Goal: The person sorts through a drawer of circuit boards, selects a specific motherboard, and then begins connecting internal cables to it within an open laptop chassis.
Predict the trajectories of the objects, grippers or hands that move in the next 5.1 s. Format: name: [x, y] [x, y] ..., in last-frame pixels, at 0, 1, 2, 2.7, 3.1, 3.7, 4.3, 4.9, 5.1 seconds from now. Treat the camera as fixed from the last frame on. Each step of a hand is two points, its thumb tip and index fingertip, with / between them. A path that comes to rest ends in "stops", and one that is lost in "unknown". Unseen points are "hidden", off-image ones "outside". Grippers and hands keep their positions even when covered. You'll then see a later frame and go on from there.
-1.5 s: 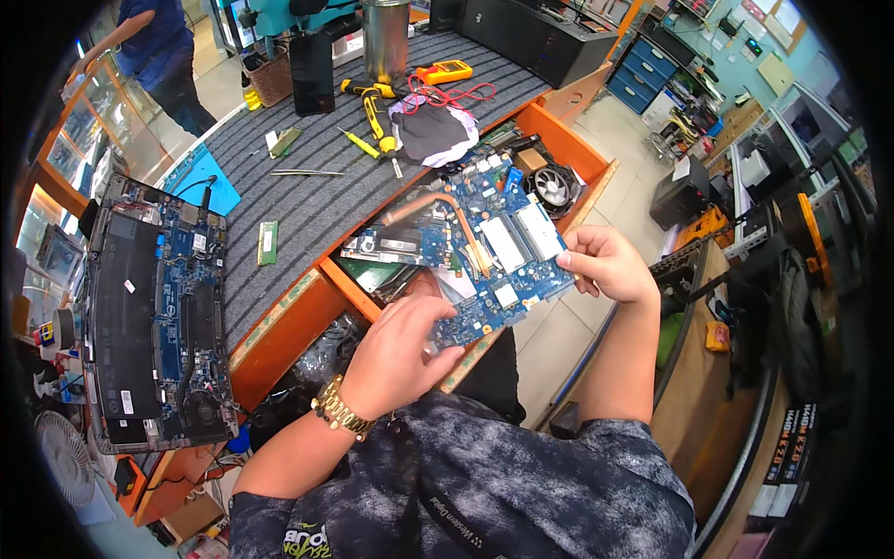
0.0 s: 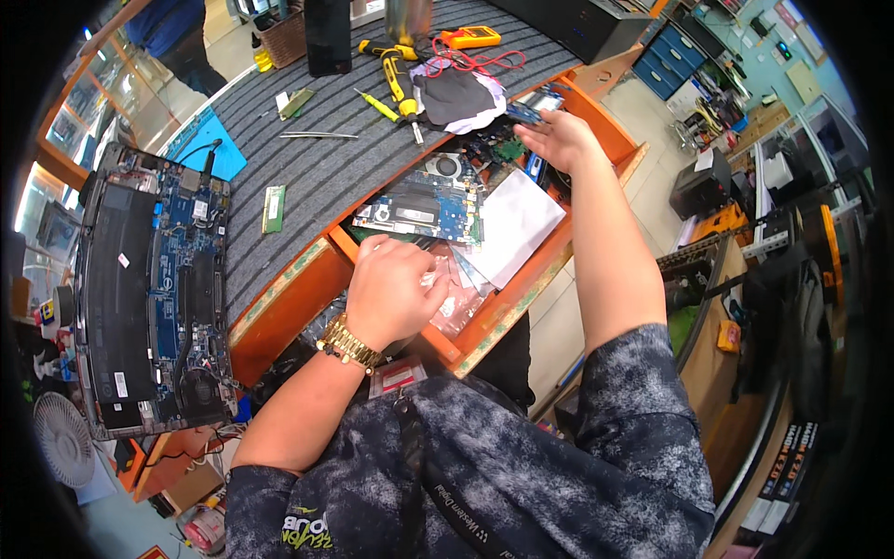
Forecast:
blue motherboard with fan and black heat pipe: [423, 204] [406, 207] [526, 123] [529, 108] [525, 106] [514, 122] hidden hidden hidden
green motherboard with fan: hidden hidden [431, 193] [431, 193] [431, 193] [435, 193] [472, 169] [544, 107] [540, 104]
left hand: [443, 278]/[432, 274] [442, 282]/[420, 291] [439, 283]/[420, 286] [437, 283]/[423, 284] [437, 281]/[423, 282] [430, 283]/[413, 291] stops
right hand: [546, 115]/[536, 118] [465, 243]/[466, 180] [551, 151]/[562, 107] [550, 122]/[566, 94] [551, 97]/[548, 95] [482, 193]/[499, 201] [532, 131]/[531, 140] [571, 94]/[556, 97] [567, 88]/[552, 89]

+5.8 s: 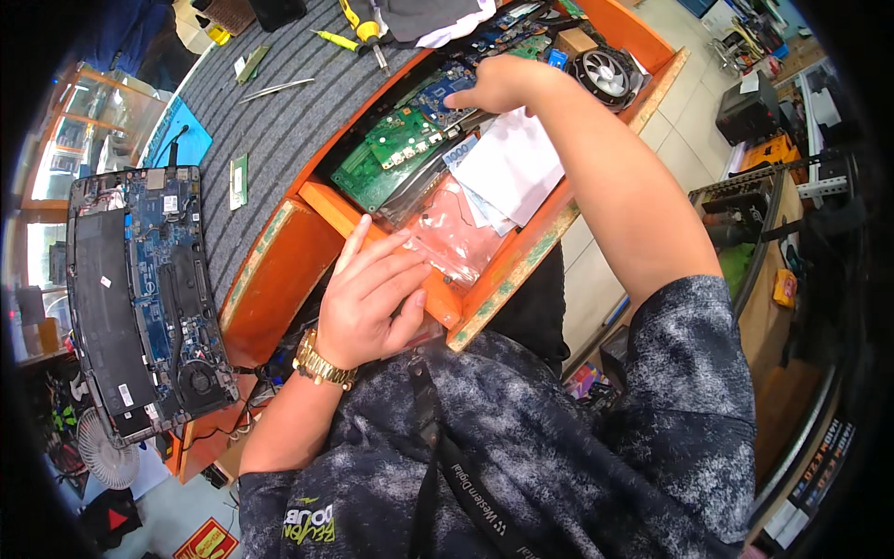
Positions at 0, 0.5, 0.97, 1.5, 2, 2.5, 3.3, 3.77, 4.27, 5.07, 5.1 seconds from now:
blue motherboard with white chip outlines: [444, 98] [431, 91] [434, 84] [440, 127] [441, 147] [490, 147] [477, 142] [480, 135] stops
green motherboard with copper heat pipe: [402, 137] [393, 130] [401, 110] [394, 160] hidden hidden hidden hidden hidden hidden hidden
left hand: [419, 288]/[426, 275] [415, 291]/[428, 276] [418, 290]/[427, 275] [424, 269]/[426, 261] [434, 262]/[431, 252] [440, 133]/[393, 94] [419, 106]/[392, 92] [403, 119]/[388, 116] [407, 144]/[401, 133] [415, 189]/[402, 178] [416, 190]/[403, 180]
right hand: [451, 106]/[494, 98] [443, 71]/[480, 96] [451, 57]/[471, 82] [469, 137]/[484, 134] [497, 152]/[510, 151] [523, 149]/[535, 154] [533, 150]/[542, 146] [532, 147]/[548, 142] [521, 142]/[537, 140] [519, 134]/[538, 131] [519, 134]/[539, 130]

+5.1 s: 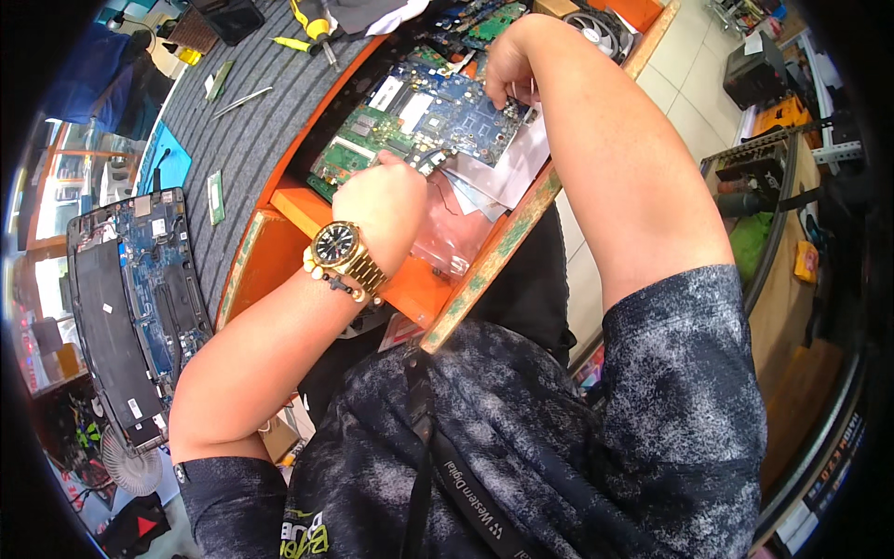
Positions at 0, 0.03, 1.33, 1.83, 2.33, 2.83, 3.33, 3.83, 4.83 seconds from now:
blue motherboard with white chip outlines: [437, 115] [437, 115] [425, 94] [417, 77] [377, 67] [399, 78] [394, 48] [386, 51] [362, 71]
green motherboard with copper heat pipe: hidden hidden [397, 146] [397, 146] [397, 146] [400, 133] [408, 93] [390, 86] [367, 103]
left hand: [393, 181]/[379, 171] [394, 182]/[380, 172] [328, 167]/[321, 131] [341, 156]/[335, 135] [327, 149]/[323, 136] [337, 152]/[329, 136] [352, 145]/[320, 148] [343, 141]/[315, 151] [335, 151]/[309, 157]
right hand: [502, 111]/[523, 105] [502, 110]/[524, 104] [480, 64]/[494, 65] [456, 35]/[470, 42] [428, 17]/[425, 42] [460, 99]/[469, 103] [424, 46]/[429, 69] [461, 80]/[471, 91] [428, 87]/[439, 89]

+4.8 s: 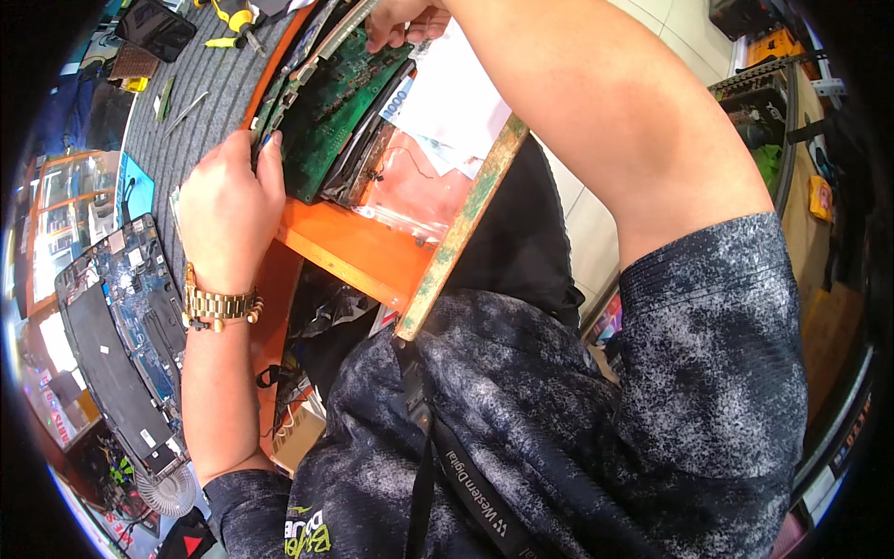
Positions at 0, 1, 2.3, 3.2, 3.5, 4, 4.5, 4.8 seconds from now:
blue motherboard with white chip outlines: [298, 49] [298, 43] [357, 59] stops
green motherboard with copper heat pipe: [296, 81] [298, 76] [345, 124] stops
folded white paper sheet: [458, 101] [458, 101] [458, 101] [472, 82] outside outside stops
left hand: [278, 139]/[253, 152] [279, 136]/[252, 147] [352, 206]/[325, 197] [340, 218]/[343, 226] stops
right hand: [374, 49]/[389, 48] [470, 18]/[477, 26] outside [508, 24]/[518, 15] outside [469, 113]/[453, 97] [468, 165]/[440, 131] [473, 153]/[501, 131]

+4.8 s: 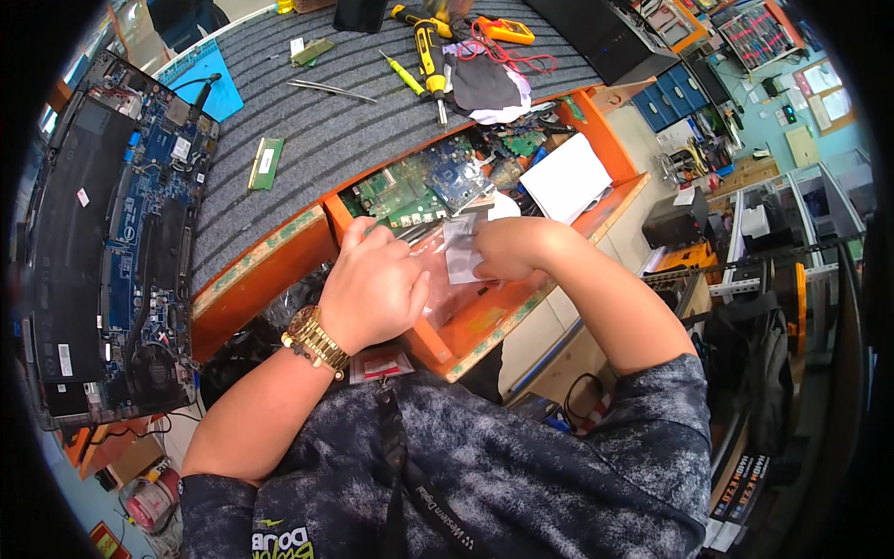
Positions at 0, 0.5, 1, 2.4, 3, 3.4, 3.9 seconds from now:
orange wooden drawer: [486, 231] [486, 231] [504, 224] [456, 160] stops
open black laptop with exposed internals: [115, 240] [115, 240] [115, 240] [115, 240] [115, 240] [115, 240] [116, 265]
left hand: [419, 277]/[410, 284] [418, 276]/[408, 282] [440, 304]/[433, 295] [56, 344]/[70, 332] [77, 338]/[96, 337] [83, 341]/[101, 343] [78, 332]/[94, 340]
right hand: [485, 280]/[504, 273] [556, 225]/[547, 237] [611, 249]/[593, 227] [220, 91]/[219, 72] [174, 81]/[183, 81] [171, 87]/[177, 89] [172, 83]/[180, 80]

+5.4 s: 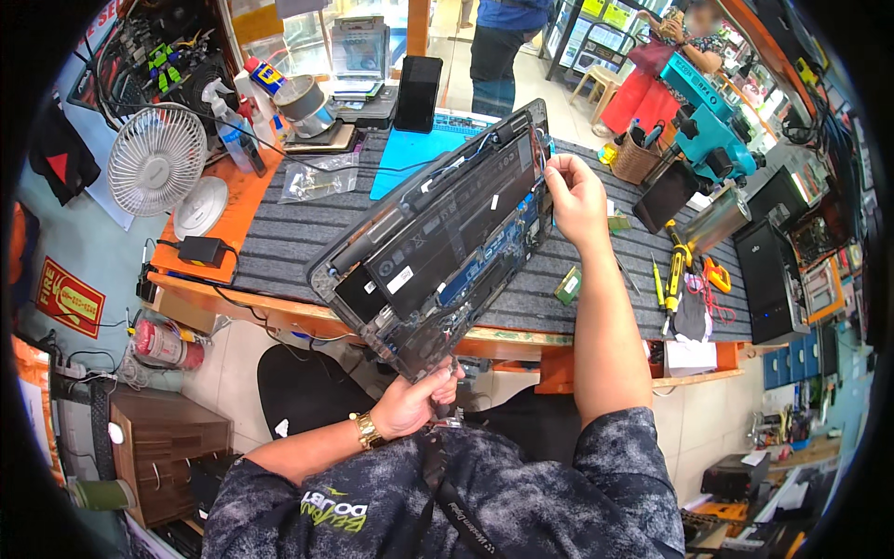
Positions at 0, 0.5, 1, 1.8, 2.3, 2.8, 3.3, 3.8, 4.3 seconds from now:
small blue coin battery with wire: [550, 148] [549, 149] [548, 150] [594, 199] hidden hidden hidden hidden hidden
left hand: [446, 369]/[460, 375] [437, 382]/[457, 372] [406, 345]/[451, 357] [369, 352]/[436, 349] [423, 395]/[446, 389] [432, 398]/[431, 413] [433, 396]/[436, 397] [434, 396]/[441, 387] [436, 394]/[442, 394]
right hand: [548, 171]/[547, 171] [549, 169]/[550, 168] [551, 167]/[551, 166] [607, 194]/[609, 202] [612, 177]/[614, 174] [601, 178]/[602, 175] stops

